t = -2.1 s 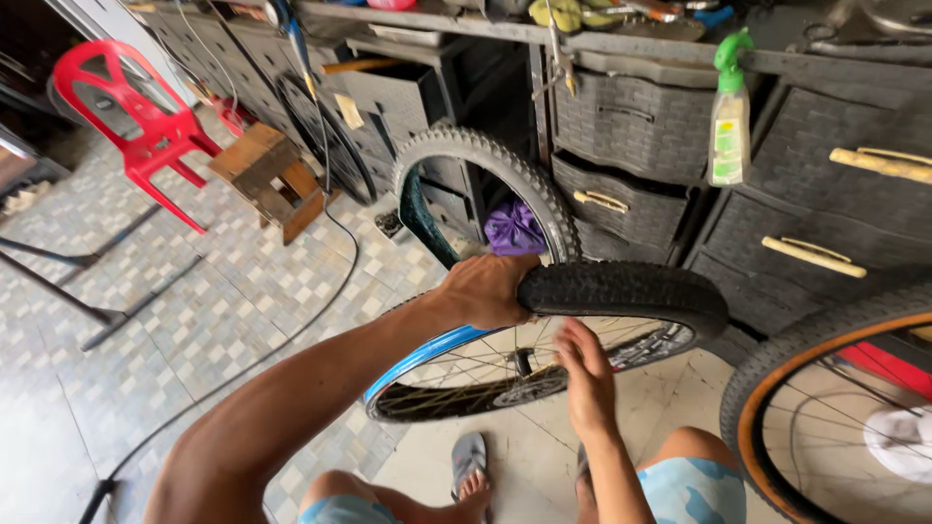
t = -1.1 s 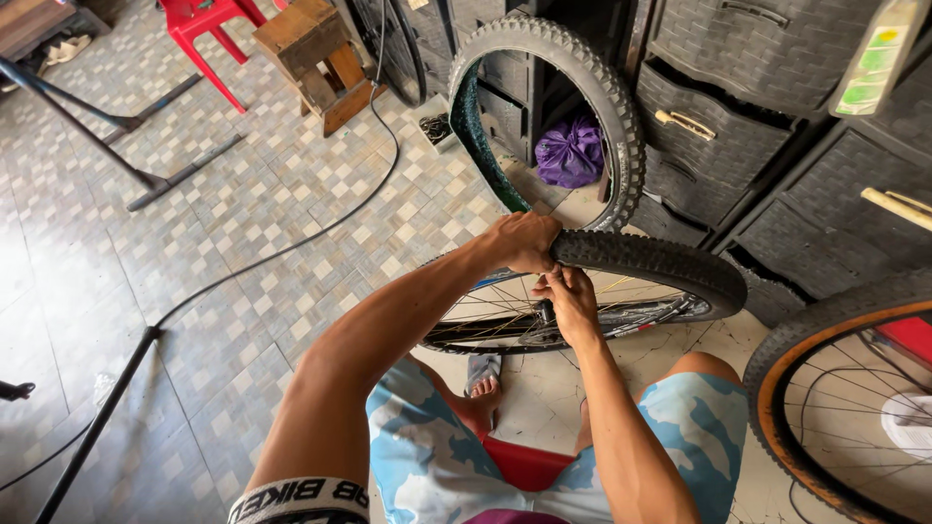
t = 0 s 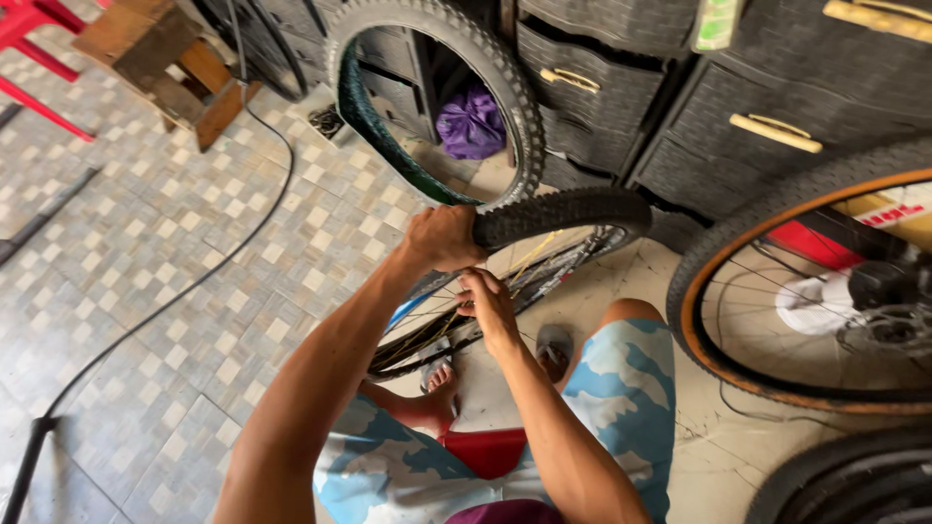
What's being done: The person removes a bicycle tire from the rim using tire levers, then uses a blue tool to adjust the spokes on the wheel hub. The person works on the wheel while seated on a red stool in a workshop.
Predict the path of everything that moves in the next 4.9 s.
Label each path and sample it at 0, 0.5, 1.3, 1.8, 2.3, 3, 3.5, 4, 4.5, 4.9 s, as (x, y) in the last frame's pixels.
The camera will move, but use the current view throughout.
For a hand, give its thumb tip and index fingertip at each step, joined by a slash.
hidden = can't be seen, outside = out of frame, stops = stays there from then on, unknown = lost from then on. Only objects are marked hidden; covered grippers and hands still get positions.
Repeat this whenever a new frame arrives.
black Continental bicycle tire: (510, 269) (493, 263) (479, 270) (482, 258) (481, 250) (482, 180) (556, 152) (539, 143) stops
spoked wheel with blue rim tape and disc rotor: (488, 298) (478, 299) (473, 307) (477, 294) (481, 296) (506, 311) (545, 288) (503, 304) (479, 308) (478, 304)
left hand: (478, 253)/(467, 235) (479, 248)/(464, 223) (501, 227)/(459, 219) (502, 219)/(465, 209) (482, 205)/(468, 181) (501, 131)/(490, 92) (577, 85)/(574, 41) (493, 183)/(497, 165) (451, 280)/(436, 272) (456, 271)/(438, 262)
right hand: (466, 272)/(459, 273) (447, 270)/(451, 259) (447, 260)/(452, 267) (453, 249)/(459, 258) (457, 248)/(466, 236) (497, 318)/(498, 298) (502, 309)/(501, 291) (496, 285)/(490, 283) (541, 279)/(535, 280) (569, 300)/(573, 270)

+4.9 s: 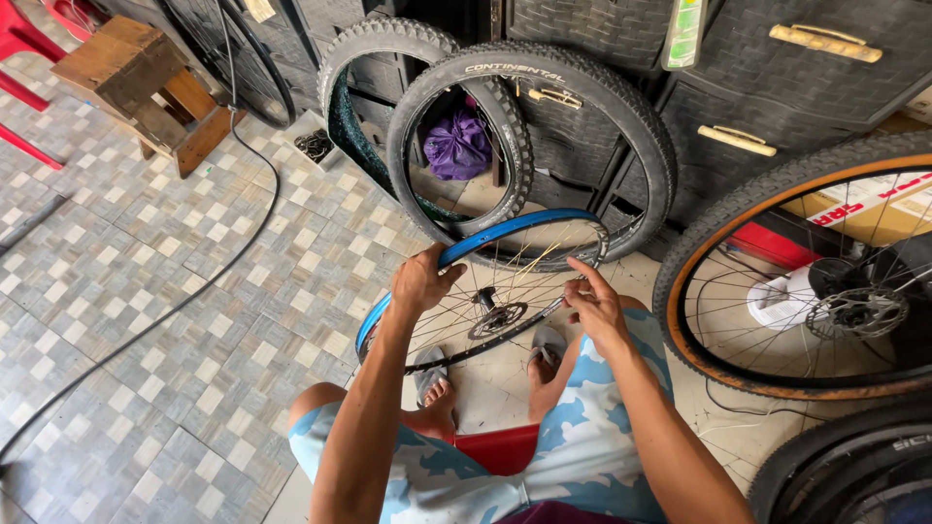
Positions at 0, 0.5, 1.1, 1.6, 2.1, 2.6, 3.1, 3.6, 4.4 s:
spoked wheel with blue rim tape and disc rotor: (485, 298) (482, 296) (491, 291) (519, 276) (537, 271) (554, 246) (549, 237) (554, 235) (521, 292)
left hand: (464, 267)/(445, 260) (458, 261)/(442, 254) (463, 256)/(444, 252) (524, 234)/(504, 230) (544, 233)/(524, 232) (545, 235)/(532, 231) (537, 236)/(521, 238) (538, 246)/(520, 246) (511, 270)/(514, 256)
right hand: (569, 292)/(570, 265) (575, 283)/(569, 273) (642, 221)/(635, 214) (832, 62)/(823, 53) (784, 59)/(776, 51) outside outside outside (732, 24)/(779, 9)

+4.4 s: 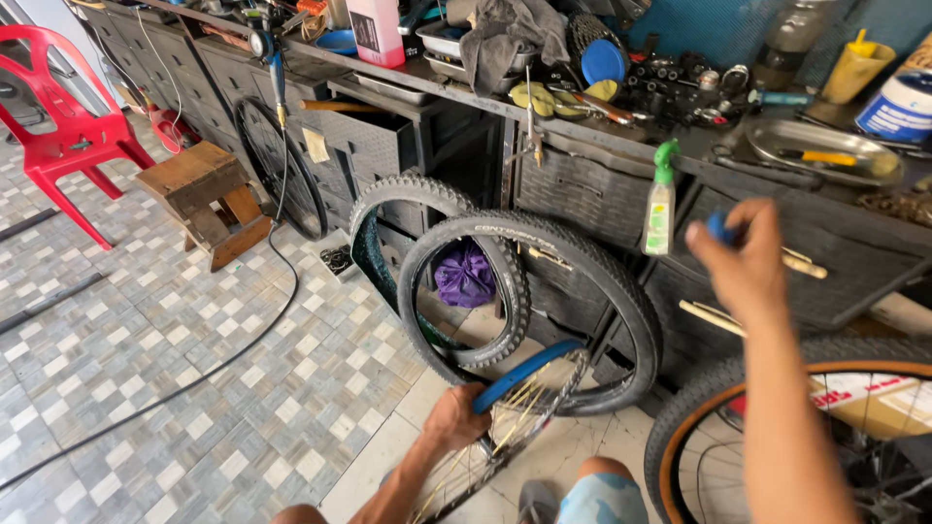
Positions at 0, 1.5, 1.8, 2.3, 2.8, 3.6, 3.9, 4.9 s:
spoked wheel with blue rim tape and disc rotor: (491, 441) (481, 449) (486, 443) (468, 426) (466, 416) stops
blue T-handle wrench: (719, 229) (569, 471) (692, 313) (731, 131) (726, 124) (754, 63) (751, 64) (746, 47)
left hand: (486, 414)/(491, 399) (434, 398)/(411, 376) (435, 398)/(425, 387) (431, 400)/(424, 395) (474, 417)/(469, 409) (500, 424)/(496, 413) unknown
right hand: (693, 233)/(732, 229) (551, 472)/(563, 464) (673, 319)/(657, 305) (709, 162)/(716, 156) (714, 164)/(716, 159) (730, 113)/(728, 89) (729, 109)/(725, 90) (750, 73)/(745, 66)

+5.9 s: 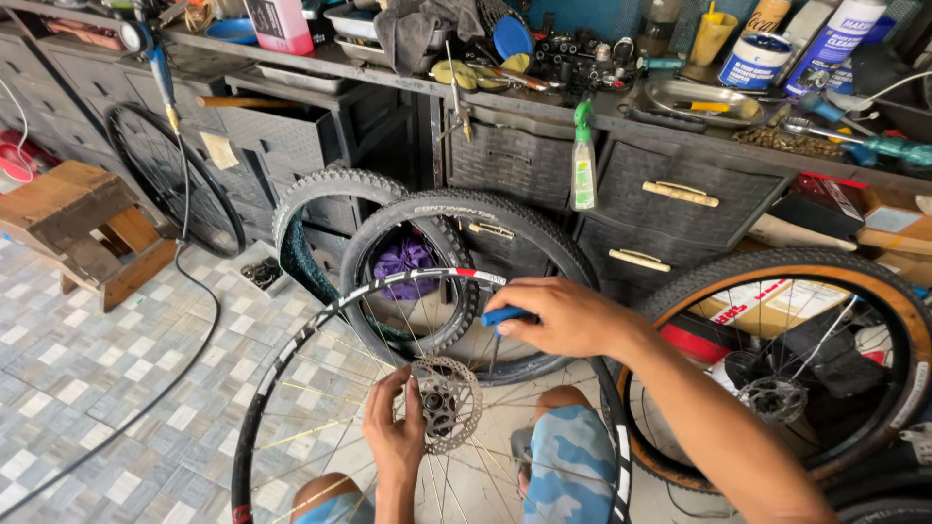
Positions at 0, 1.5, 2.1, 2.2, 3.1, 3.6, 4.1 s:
spoked wheel with blue rim tape and disc rotor: (434, 408) (434, 416) (443, 431) stops
blue T-handle wrench: (502, 317) (423, 362) (412, 379) (405, 383) (388, 381) hidden hidden
left hand: (413, 381)/(408, 369) (443, 388)/(438, 385) (426, 400)/(421, 384) (421, 402)/(416, 386) (409, 405)/(406, 395) (397, 417)/(400, 404) (386, 445)/(394, 428)
right hand: (502, 327)/(492, 308) (428, 379)/(419, 349) (416, 386)/(400, 370) (411, 390)/(395, 372) (386, 398)/(384, 361) (349, 379)/(380, 371) (339, 475)/(367, 435)

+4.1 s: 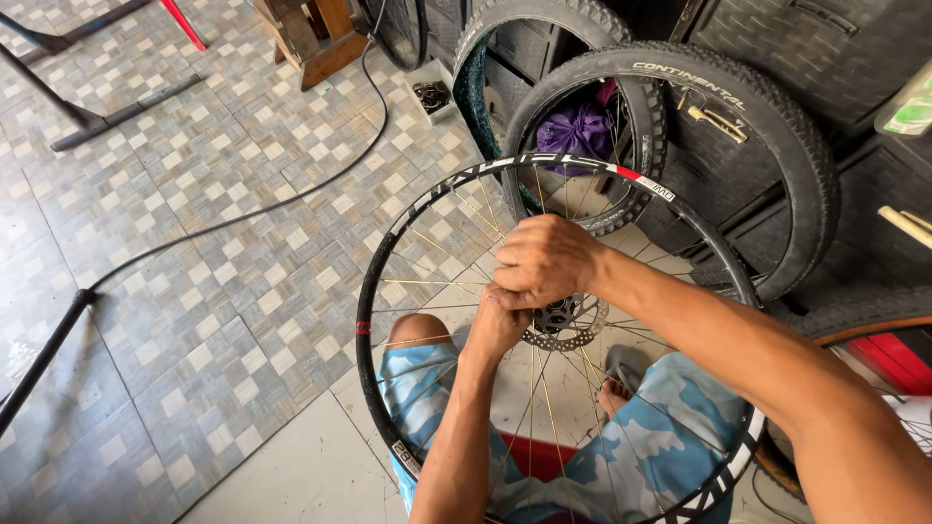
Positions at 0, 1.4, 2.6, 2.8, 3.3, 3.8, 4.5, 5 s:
blue T-handle wrench: hidden (558, 229) (575, 244) (579, 244) (574, 249) (582, 250) (592, 253) (557, 221)
left hand: (524, 303)/(538, 292) (566, 263)/(569, 257) (565, 267)/(577, 253) (577, 275)/(585, 272) (578, 281)/(582, 277) (569, 291)/(574, 279) (578, 278)/(582, 271) (558, 250)/(566, 249)
right hand: (495, 304)/(529, 281) (560, 242)/(552, 215) (570, 261)/(559, 232) (579, 253)/(568, 233) (575, 259)/(567, 234) (526, 306)/(552, 229) (570, 307)/(568, 261) (577, 238)/(562, 217)

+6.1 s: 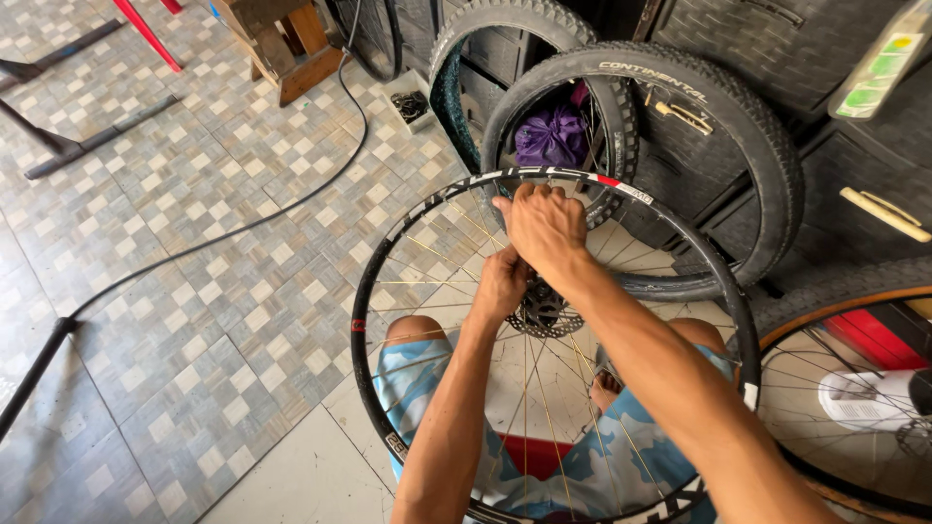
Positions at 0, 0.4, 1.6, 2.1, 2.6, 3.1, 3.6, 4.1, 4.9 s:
blue T-handle wrench: (521, 210) (516, 208) (526, 245) (538, 251) (551, 258) (565, 265) (562, 244) (555, 241) (565, 237)
left hand: (525, 259)/(537, 253) (533, 259)/(542, 252) (542, 280)/(545, 276) (541, 298)/(545, 278) (536, 298)/(547, 280) (546, 284)/(551, 274) (563, 269)/(572, 262) (560, 269)/(571, 261) (556, 271)/(569, 262)
right hand: (498, 200)/(535, 199) (503, 211)/(534, 206) (523, 259)/(522, 235) (475, 273)/(516, 241) (490, 280)/(515, 280) (555, 307)/(543, 278) (573, 252)/(559, 232) (566, 245)/(555, 227) (561, 245)/(560, 223)

